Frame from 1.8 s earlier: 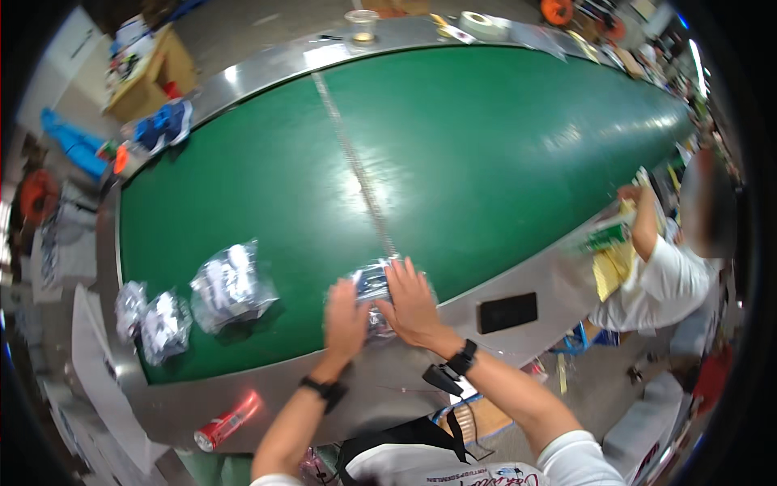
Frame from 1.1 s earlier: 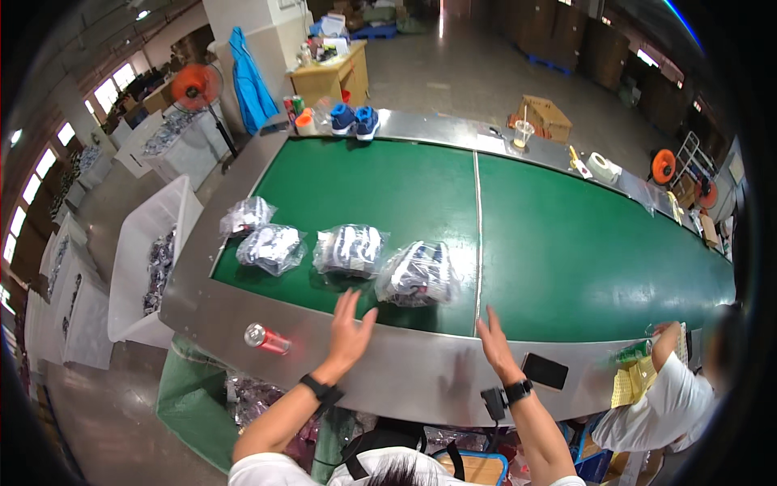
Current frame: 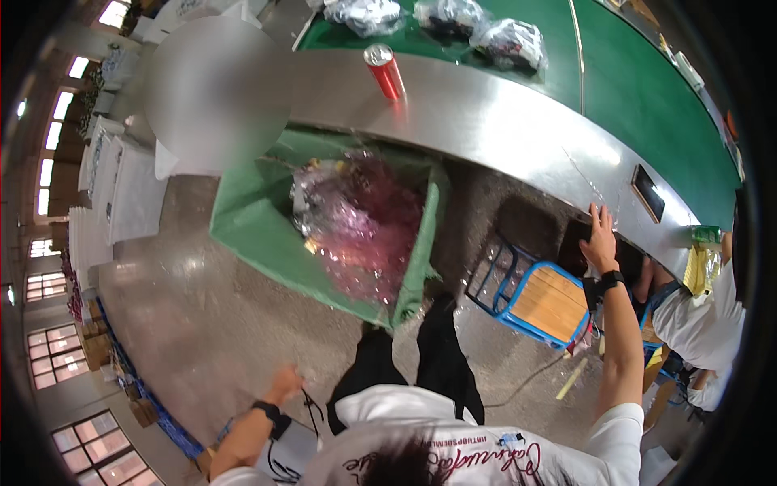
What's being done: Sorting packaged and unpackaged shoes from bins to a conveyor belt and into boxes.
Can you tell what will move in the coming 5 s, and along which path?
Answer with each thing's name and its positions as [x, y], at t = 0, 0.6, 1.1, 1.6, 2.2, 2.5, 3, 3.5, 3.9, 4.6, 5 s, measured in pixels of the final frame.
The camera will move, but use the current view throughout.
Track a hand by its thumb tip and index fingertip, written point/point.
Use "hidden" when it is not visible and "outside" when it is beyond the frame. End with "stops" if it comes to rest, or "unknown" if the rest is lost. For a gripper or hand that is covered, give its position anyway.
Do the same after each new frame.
pair of dark shoes in a clear plastic bag: [364, 15] [364, 15] [364, 15] [364, 15] [364, 15] [359, 30] [359, 37] [314, 57] [329, 40] [243, 114] [239, 121]
left hand: [299, 378]/[298, 370] [134, 340]/[137, 325] [55, 290]/[55, 281] [40, 216]/[41, 198] [143, 114]/[149, 111] [167, 101]/[174, 99] [176, 104]/[183, 103] [177, 112]/[183, 112] [179, 114]/[186, 115] [190, 121]/[196, 124] [190, 138]/[190, 140]
right hand: [586, 242]/[595, 202] [413, 266]/[420, 262] [284, 283]/[295, 276] [211, 164]/[220, 156] [288, 65]/[305, 47] [338, 40]/[349, 21] [341, 42]/[344, 34] [285, 70]/[294, 44] [297, 43]/[311, 41] [213, 84]/[227, 87] [255, 69]/[265, 70]

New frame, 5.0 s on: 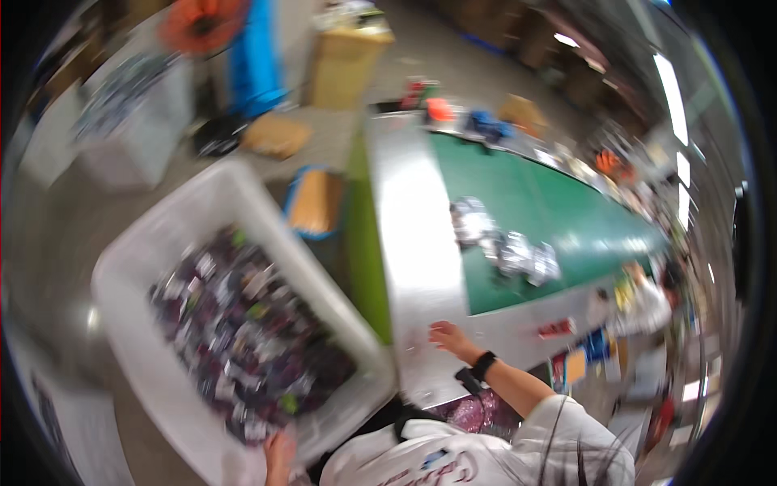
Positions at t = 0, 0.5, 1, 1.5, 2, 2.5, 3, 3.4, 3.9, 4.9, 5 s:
pair of dark shoes in a clear plastic bag: [541, 264] [541, 264] [541, 264] [541, 264] [541, 264] [541, 264] [541, 264] [541, 264] [541, 264] [509, 278] [516, 282]
pair of dark shoes in a clear plastic bag: [472, 222] [468, 224] [470, 219] [385, 313] [238, 335] stops
pair of dark shoes in a clear plastic bag: [511, 254] [511, 254] [511, 254] [511, 254] [511, 254] [511, 254] [492, 263] [496, 259] [366, 349] hidden hidden
left hand: [282, 433]/[284, 434] [292, 417]/[291, 417] [302, 424]/[301, 424] [305, 416]/[307, 415] [285, 453]/[288, 451] [283, 427]/[286, 425] [314, 404]/[312, 405] [326, 402]/[321, 401] [305, 441]/[305, 438] [295, 424]/[292, 422] [296, 422]/[294, 422]
right hand: [432, 332]/[431, 328] [458, 257]/[471, 226] [480, 234]/[484, 222] [416, 306]/[409, 310] [297, 321]/[295, 319] [492, 286]/[505, 278] [492, 275]/[505, 251] [502, 280]/[503, 263] [390, 340]/[374, 350] [521, 272]/[533, 289] [524, 275]/[531, 294]

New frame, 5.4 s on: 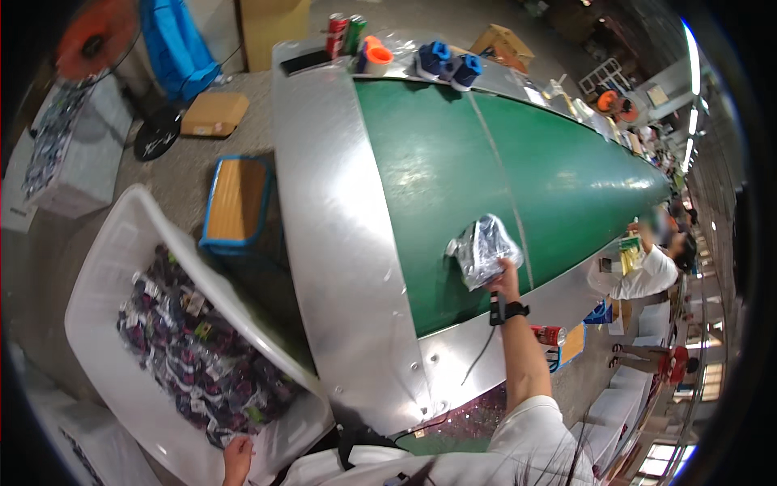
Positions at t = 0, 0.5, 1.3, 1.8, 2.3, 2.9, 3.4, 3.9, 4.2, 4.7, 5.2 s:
pair of dark shoes in a clear plastic bag: [484, 252] [323, 341] [125, 430] [125, 430] hidden hidden hidden hidden hidden hidden hidden
left hand: [248, 444]/[249, 441] [270, 455]/[268, 451] outside [237, 481]/[237, 477] [255, 443]/[252, 432] [297, 375]/[294, 364] [317, 380]/[320, 368] [434, 456]/[439, 446] [439, 477]/[442, 467] outside outside
right hand: [497, 256]/[491, 254] [370, 328]/[362, 322] [202, 478]/[180, 461] [294, 460]/[292, 447] [374, 480]/[375, 474] outside outside outside outside outside outside

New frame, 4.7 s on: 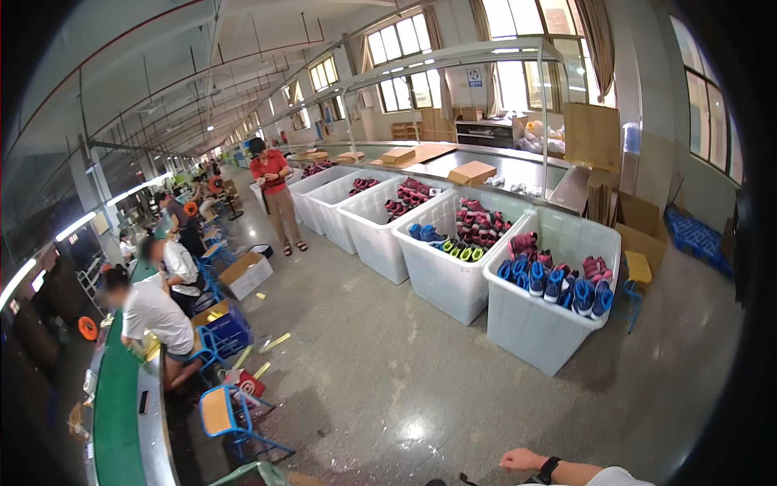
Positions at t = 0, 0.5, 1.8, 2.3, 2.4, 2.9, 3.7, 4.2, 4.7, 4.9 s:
brown cardboard box with hinged lid: [471, 174] [471, 174] [460, 166] [460, 170] [460, 168] [440, 164] [427, 185] [401, 184] [331, 209] [308, 237]
left hand: outside [421, 367]/[421, 369] [387, 250]/[386, 256] [392, 238]/[390, 244] [392, 236]/[391, 242] [408, 207]/[412, 214] [412, 201]/[417, 202] [383, 209]/[385, 211] [333, 239]/[324, 246] [330, 265]/[320, 278]
right hand: [501, 464]/[504, 467] [511, 334]/[515, 336] [469, 184]/[469, 176] [470, 185]/[469, 179] [469, 183]/[468, 177] [458, 170]/[457, 167] [445, 197]/[446, 191] [430, 192]/[429, 193] [376, 206]/[371, 213] [349, 223]/[345, 231]

